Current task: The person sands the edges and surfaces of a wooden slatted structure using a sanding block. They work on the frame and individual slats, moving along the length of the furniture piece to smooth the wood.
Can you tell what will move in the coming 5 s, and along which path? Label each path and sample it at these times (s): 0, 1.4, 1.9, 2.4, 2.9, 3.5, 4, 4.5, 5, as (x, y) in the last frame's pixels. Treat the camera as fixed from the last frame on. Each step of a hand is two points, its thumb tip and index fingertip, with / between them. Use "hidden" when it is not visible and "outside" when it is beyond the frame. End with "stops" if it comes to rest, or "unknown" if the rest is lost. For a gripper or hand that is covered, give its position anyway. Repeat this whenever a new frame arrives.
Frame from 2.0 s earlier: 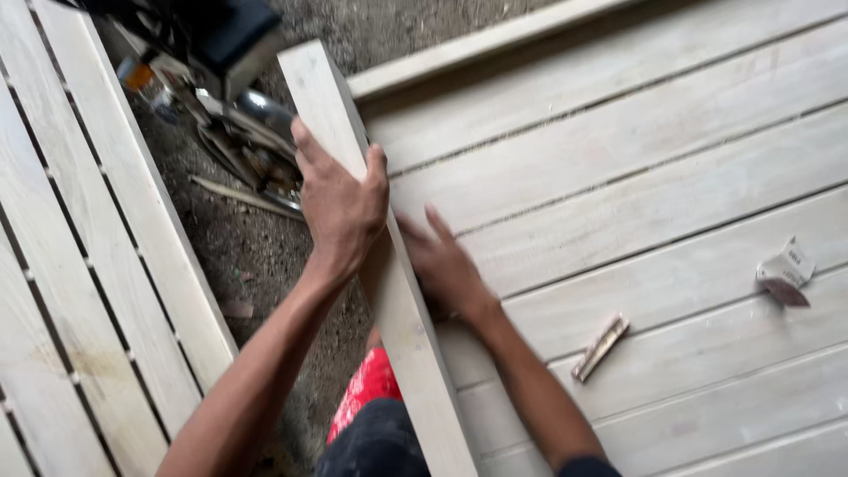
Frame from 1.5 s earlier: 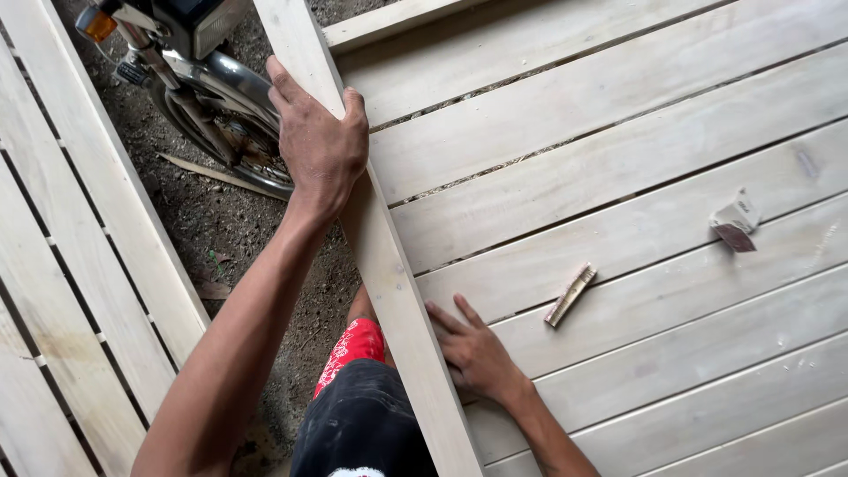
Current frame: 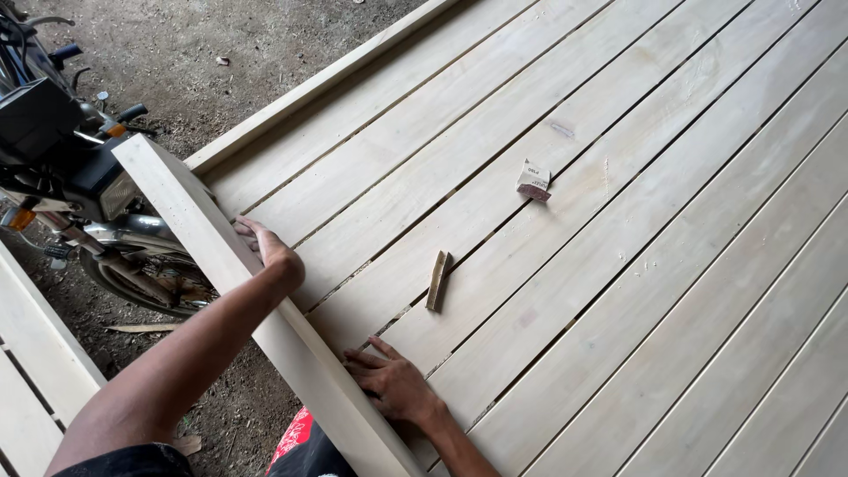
left hand: (253, 281)/(242, 251) (273, 285)/(259, 270) (238, 185)/(226, 201) (214, 173)/(222, 193) (213, 173)/(225, 192) (218, 174)/(226, 192) (216, 172)/(227, 194) (219, 171)/(228, 188) (217, 176)/(230, 196)
right hand: (355, 397)/(348, 380) (350, 378)/(328, 356) (316, 335)/(295, 316) (344, 371)/(330, 352) (329, 357)/(322, 332) (323, 355)/(305, 334) (320, 357)/(306, 329) (319, 315)/(309, 278) (269, 254)/(250, 232)

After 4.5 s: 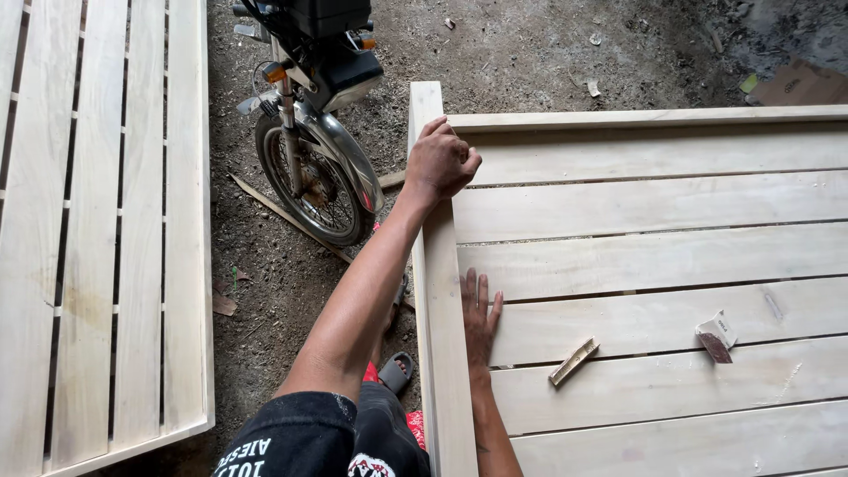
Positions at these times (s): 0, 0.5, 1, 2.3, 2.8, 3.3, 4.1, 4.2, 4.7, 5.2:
left hand: (473, 152)/(463, 166) (469, 155)/(461, 174) (471, 145)/(463, 165) (447, 144)/(411, 97) stops
right hand: (444, 311)/(461, 276) (435, 231)/(435, 204) (431, 275)/(428, 243) (436, 294)/(428, 269) (433, 298)/(426, 273) (437, 308)/(429, 282) (435, 293)/(427, 263) (441, 322)/(428, 294) (441, 309)/(430, 282) (432, 310)/(426, 282)

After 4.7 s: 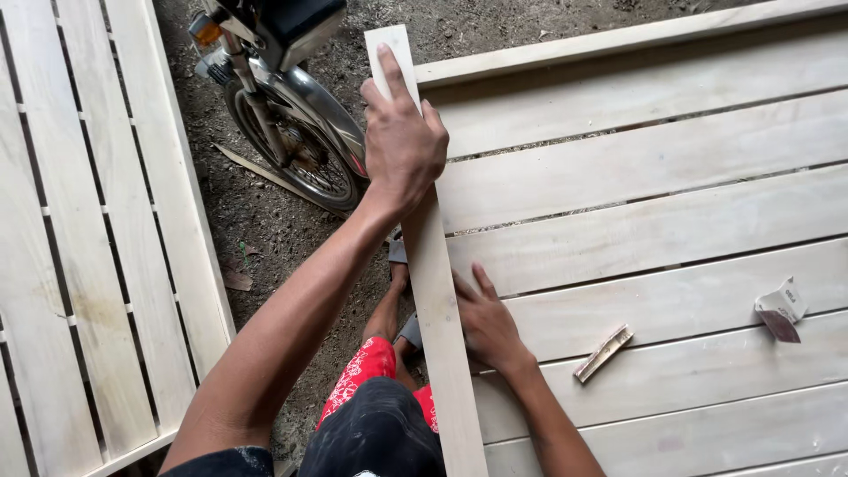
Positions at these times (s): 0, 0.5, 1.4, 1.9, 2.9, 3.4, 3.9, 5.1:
right hand: (445, 310)/(429, 280) (435, 313)/(424, 281) (438, 327)/(418, 311) (441, 315)/(430, 286) (445, 315)/(435, 279) (441, 316)/(431, 284) (443, 337)/(433, 305) (449, 298)/(429, 275)

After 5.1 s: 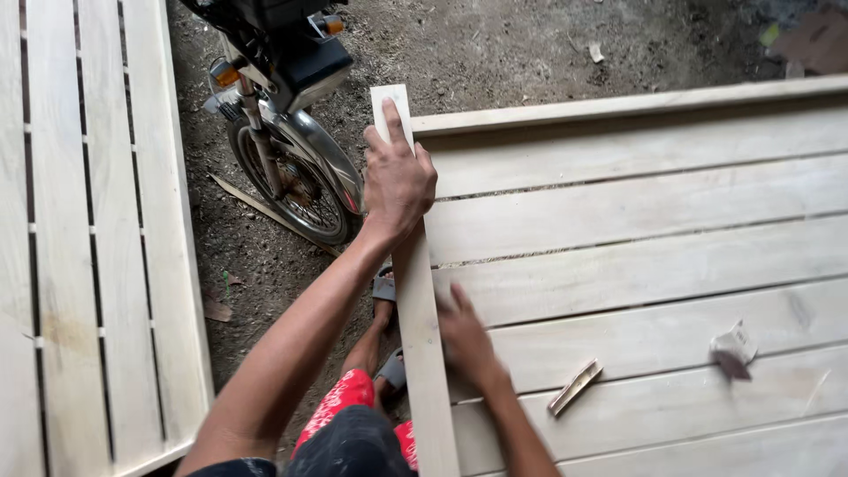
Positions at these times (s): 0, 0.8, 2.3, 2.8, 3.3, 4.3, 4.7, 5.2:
small reddish-brown sandpaper piece: hidden hidden (400, 392) (419, 372) (439, 350) hidden hidden hidden
left hand: (415, 144)/(378, 97) (419, 145)/(383, 97) (385, 175)/(366, 135) unknown
right hand: (430, 325)/(412, 303) (413, 297)/(404, 266) (422, 421)/(427, 397) unknown

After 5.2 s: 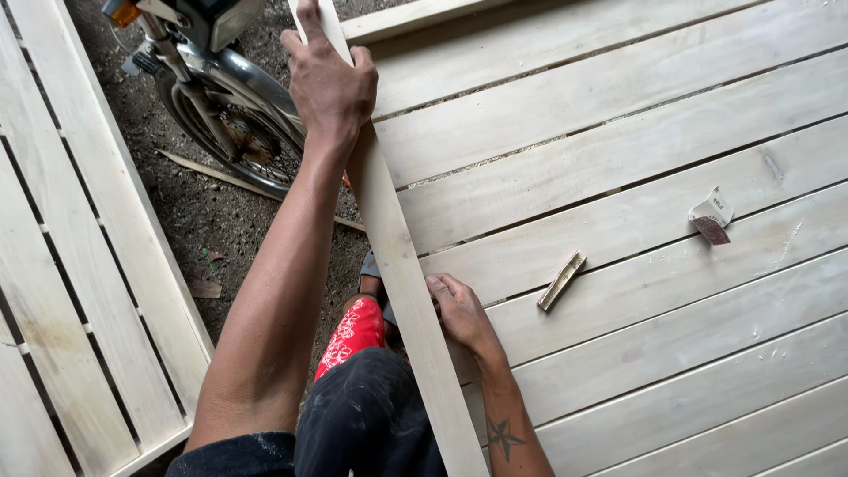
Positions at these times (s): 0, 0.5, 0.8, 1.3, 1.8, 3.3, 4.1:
small reddish-brown sandpaper piece: hidden hidden hidden hidden (432, 294) (430, 279) (427, 262)
right hand: (431, 275)/(417, 287) (422, 292)/(414, 286) (418, 290)/(413, 285) (420, 287)/(416, 289) (427, 275)/(429, 279) (421, 255)/(422, 262) (419, 240)/(429, 258)

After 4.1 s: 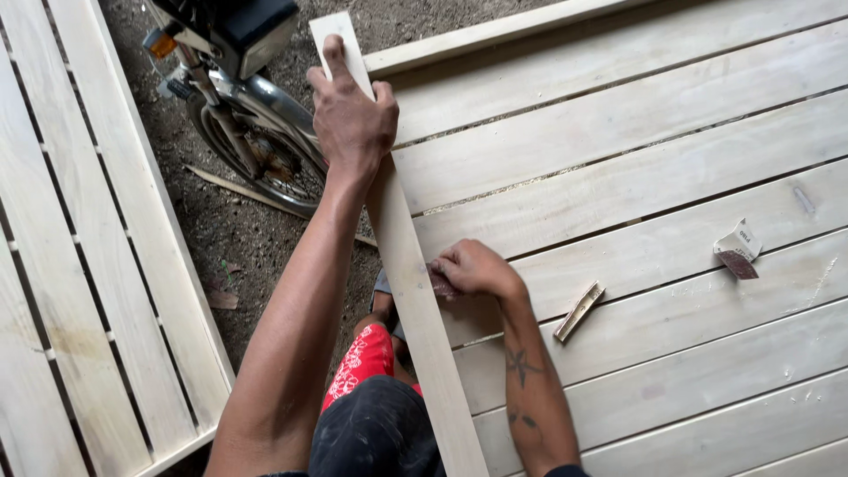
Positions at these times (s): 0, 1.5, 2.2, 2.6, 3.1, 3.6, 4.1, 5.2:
small reddish-brown sandpaper piece: (441, 285) (432, 258) (434, 267) (436, 265) hidden hidden hidden hidden
right hand: (434, 263)/(443, 281) (413, 247)/(394, 209) (411, 239)/(396, 205) (418, 234)/(404, 202) (426, 240)/(405, 212) (407, 250)/(390, 221) (406, 235)/(398, 223) (409, 260)/(403, 227)

